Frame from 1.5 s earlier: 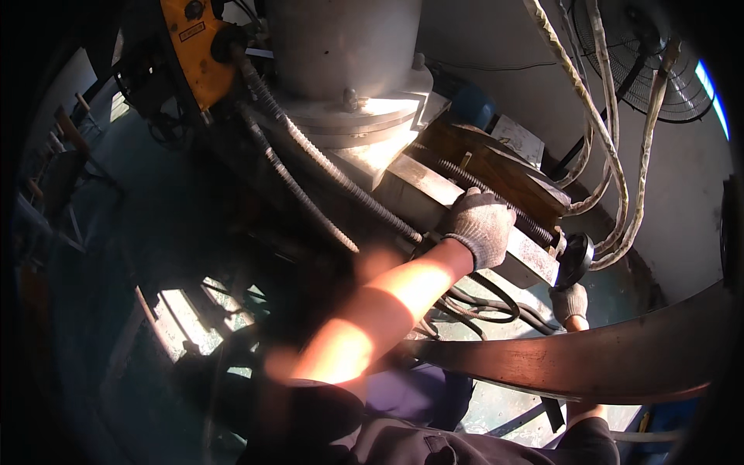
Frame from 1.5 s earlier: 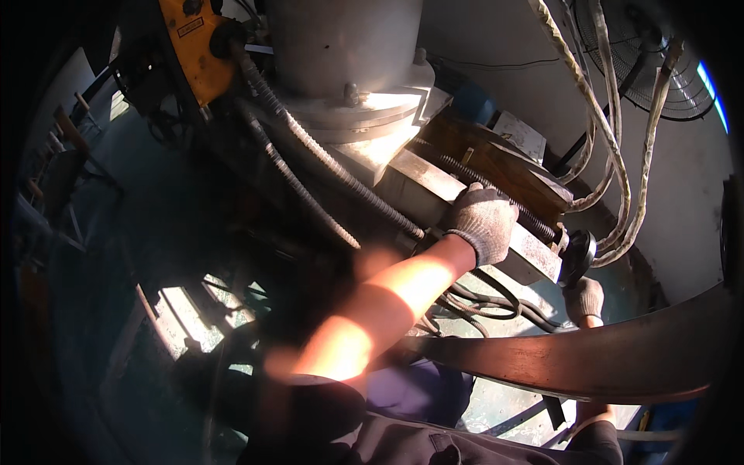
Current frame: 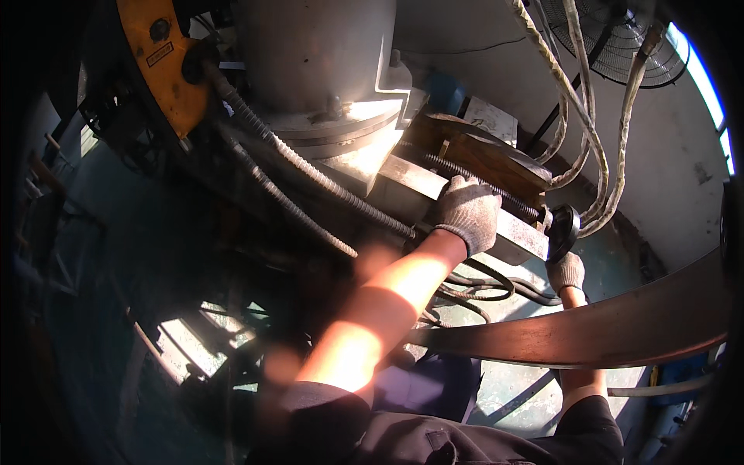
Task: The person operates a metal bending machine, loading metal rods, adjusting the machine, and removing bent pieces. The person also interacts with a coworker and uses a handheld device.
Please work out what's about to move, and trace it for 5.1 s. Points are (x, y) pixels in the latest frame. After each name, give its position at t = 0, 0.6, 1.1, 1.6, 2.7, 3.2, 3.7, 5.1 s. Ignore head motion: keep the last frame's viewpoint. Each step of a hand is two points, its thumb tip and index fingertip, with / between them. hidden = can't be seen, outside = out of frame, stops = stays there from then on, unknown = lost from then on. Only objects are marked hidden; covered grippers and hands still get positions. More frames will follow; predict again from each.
left hand: (488, 218)/(485, 214) (501, 217)/(503, 201) unknown
right hand: (551, 257)/(556, 262) (508, 369)/(522, 347) unknown

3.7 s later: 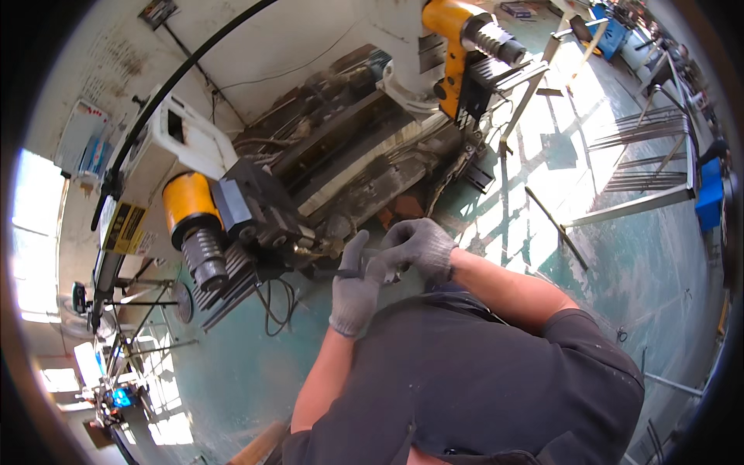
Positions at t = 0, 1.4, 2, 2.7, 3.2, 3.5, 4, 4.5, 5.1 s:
tape measure: (358, 271) (358, 216) (283, 241) (213, 313) (214, 315) (217, 313) (216, 310) (198, 338) (198, 336)
left hand: (385, 260)/(367, 235) (364, 225)/(354, 218) (261, 263)/(257, 266) (222, 305)/(212, 303) (201, 330)/(196, 328) (202, 333)/(198, 327) (201, 332)/(198, 326) (192, 351)/(190, 351) (189, 352)/(186, 351)
right hand: (379, 260)/(385, 255) (492, 121)/(491, 121) (538, 53)/(536, 53) (534, 62)/(531, 63) (535, 61)/(531, 63) (533, 57)/(528, 59) (531, 54)/(527, 55) (534, 54)/(529, 55) (538, 53)/(532, 53)

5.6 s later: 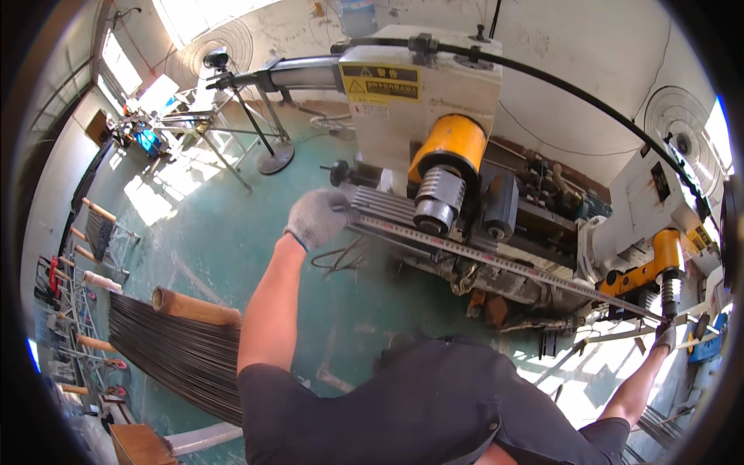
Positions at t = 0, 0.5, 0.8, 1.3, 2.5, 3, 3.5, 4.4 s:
tape measure: (342, 209) (376, 253) (355, 256) (390, 194) hidden hidden hidden hidden
left hand: (351, 219)/(344, 214) (393, 264)/(385, 256) (373, 258)/(371, 256) (397, 194)/(391, 192) (216, 182)/(219, 185) (196, 153)/(198, 154) (203, 113)/(205, 115) (263, 59)/(263, 61)
right hand: (681, 314)/(679, 309) (646, 292)/(649, 281) (517, 290)/(529, 272) (409, 306)/(405, 289) (201, 158)/(200, 153) (197, 78)/(196, 73) (215, 62)/(218, 65) (238, 58)/(242, 58)

